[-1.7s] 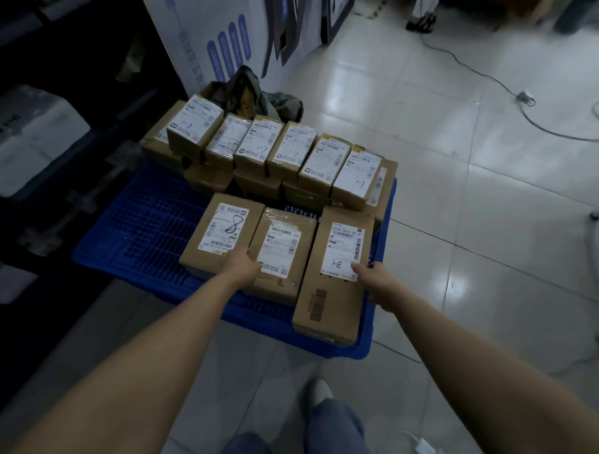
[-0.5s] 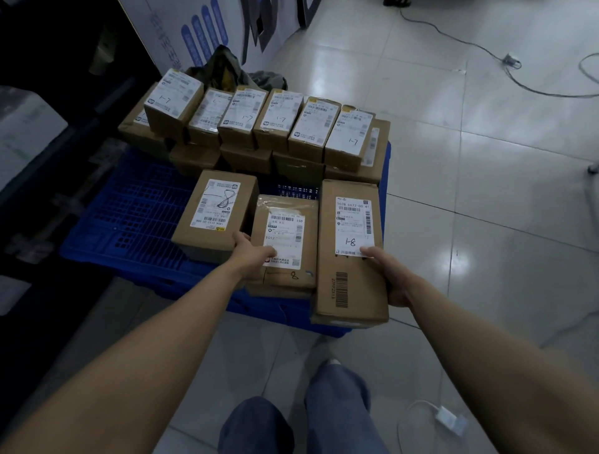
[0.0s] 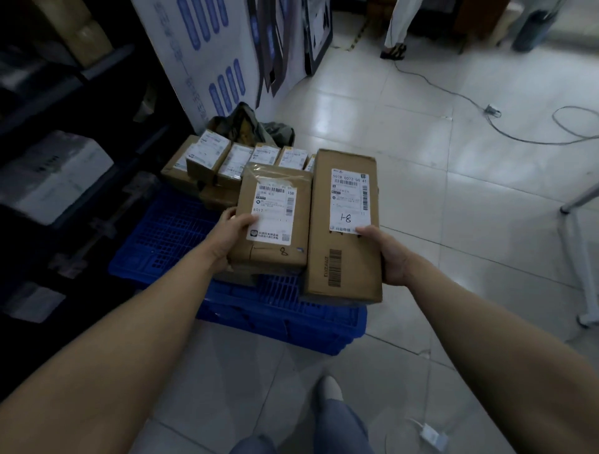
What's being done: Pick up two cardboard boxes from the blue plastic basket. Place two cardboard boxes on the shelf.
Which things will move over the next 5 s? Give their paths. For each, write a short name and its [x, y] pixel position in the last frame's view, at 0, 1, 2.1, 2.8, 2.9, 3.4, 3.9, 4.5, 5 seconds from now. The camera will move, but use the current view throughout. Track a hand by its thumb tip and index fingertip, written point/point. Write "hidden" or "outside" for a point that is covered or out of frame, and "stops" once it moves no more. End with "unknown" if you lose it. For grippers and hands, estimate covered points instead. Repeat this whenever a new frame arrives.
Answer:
long cardboard box: [343, 227] outside hidden hidden hidden hidden hidden hidden hidden
left hand: [258, 217]/[245, 211] outside unknown
right hand: [353, 231]/[342, 235] outside unknown

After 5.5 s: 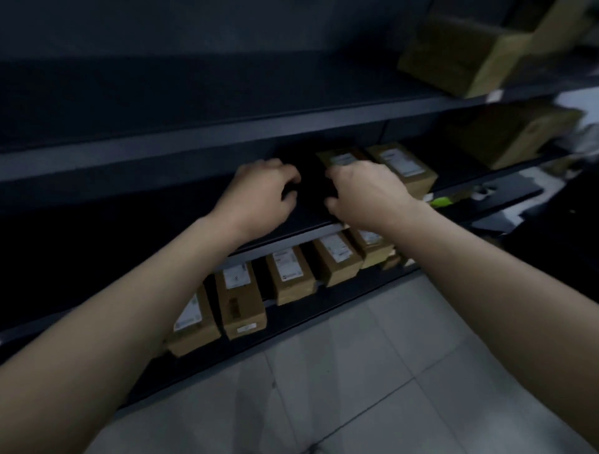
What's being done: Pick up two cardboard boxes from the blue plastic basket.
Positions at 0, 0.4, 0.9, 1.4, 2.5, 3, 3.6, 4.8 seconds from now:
left hand: [297, 187]/[300, 173] [490, 207]/[483, 183] unknown
right hand: [326, 192]/[330, 176] [511, 226]/[528, 210] unknown

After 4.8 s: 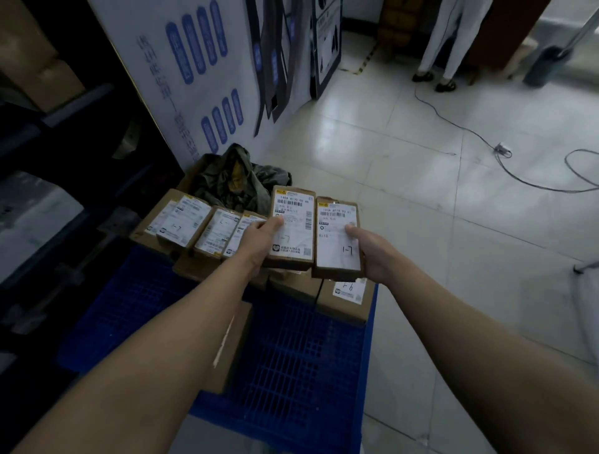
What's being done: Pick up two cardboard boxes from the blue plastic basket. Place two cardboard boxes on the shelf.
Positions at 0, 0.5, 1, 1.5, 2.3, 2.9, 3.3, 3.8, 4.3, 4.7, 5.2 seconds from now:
small labeled cardboard box: [291, 227] [83, 253] hidden hidden hidden hidden hidden hidden hidden hidden hidden
small labeled cardboard box: [338, 239] [189, 227] hidden hidden hidden hidden hidden hidden hidden hidden hidden
left hand: [281, 218]/[278, 223] [41, 254]/[53, 252] unknown
right hand: [344, 229]/[336, 236] [193, 215]/[196, 220] unknown

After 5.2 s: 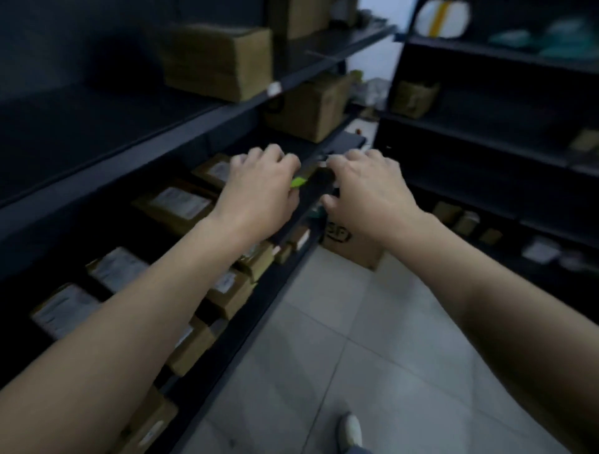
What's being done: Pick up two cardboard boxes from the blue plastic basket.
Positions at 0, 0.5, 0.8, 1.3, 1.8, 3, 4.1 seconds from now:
left hand: [298, 188]/[297, 162] outside outside outside outside outside outside
right hand: [321, 190]/[329, 167] outside outside outside outside outside outside

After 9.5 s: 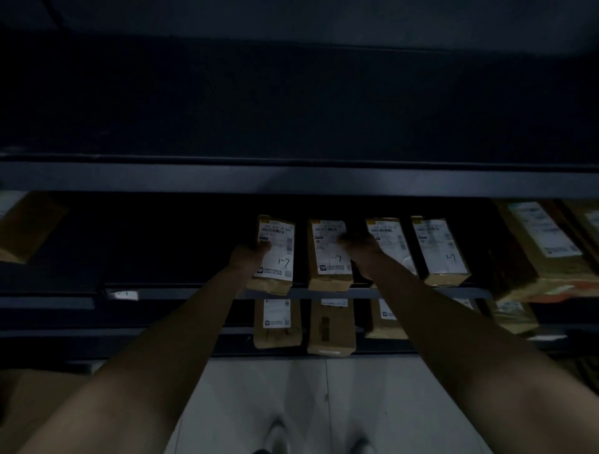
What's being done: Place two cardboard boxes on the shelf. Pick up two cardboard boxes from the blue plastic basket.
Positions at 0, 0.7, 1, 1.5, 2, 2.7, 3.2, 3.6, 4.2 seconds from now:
small labeled cardboard box: [274, 254] [303, 280] hidden hidden hidden hidden hidden hidden hidden
left hand: [270, 243]/[264, 251] [534, 282]/[529, 257] outside unknown
right hand: [339, 239]/[341, 241] [547, 298]/[561, 269] outside unknown

